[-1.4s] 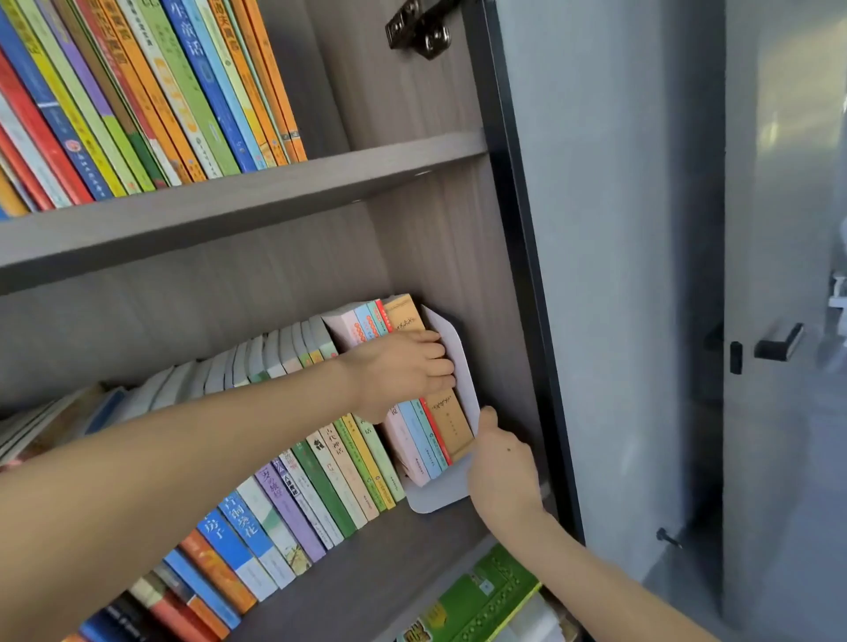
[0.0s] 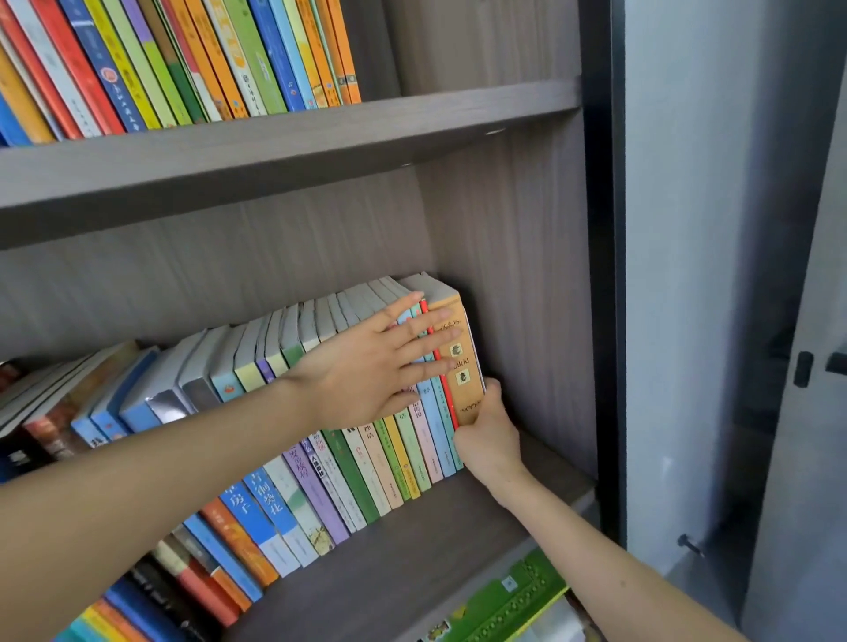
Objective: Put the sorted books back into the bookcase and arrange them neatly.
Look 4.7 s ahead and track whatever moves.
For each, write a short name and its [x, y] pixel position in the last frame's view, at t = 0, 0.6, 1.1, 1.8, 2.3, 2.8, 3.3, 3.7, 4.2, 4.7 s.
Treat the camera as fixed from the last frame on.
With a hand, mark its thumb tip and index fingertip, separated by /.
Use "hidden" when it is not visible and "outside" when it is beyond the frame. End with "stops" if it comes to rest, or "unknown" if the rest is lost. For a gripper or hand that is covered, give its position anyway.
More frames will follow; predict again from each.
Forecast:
white metal bookend: [479, 373] [475, 375] [471, 369] [468, 365] [489, 393] hidden hidden hidden hidden hidden
black-framed glass bookcase door: [735, 331] [735, 331] [735, 331] [735, 331] [735, 331] [735, 331] [735, 331] [735, 331] [735, 331] outside
left hand: [430, 399]/[469, 355] [428, 363]/[444, 321] [399, 339]/[379, 284] [387, 329]/[354, 303] [148, 582]/[120, 525] unknown
right hand: [443, 414]/[459, 384] [444, 412]/[436, 402] [463, 438]/[431, 410] [462, 440]/[434, 408] [442, 515]/[425, 469] unknown

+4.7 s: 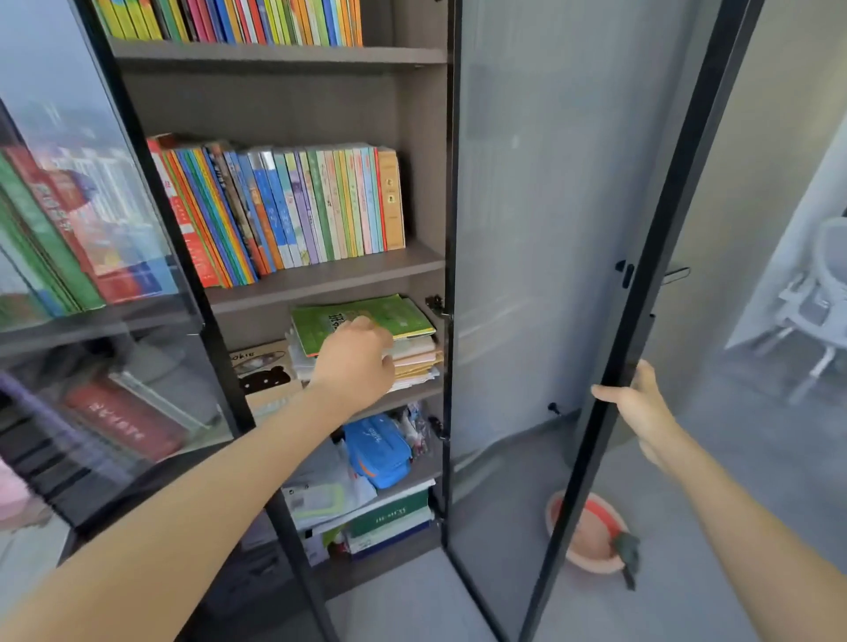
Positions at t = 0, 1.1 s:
black-framed glass bookcase door: [106, 324] [96, 356]
black-framed glass bookcase door: [556, 298] [385, 295]
left hand: [384, 352]/[385, 343] [112, 439]/[129, 431]
right hand: [593, 392]/[619, 363] [270, 352]/[289, 365]

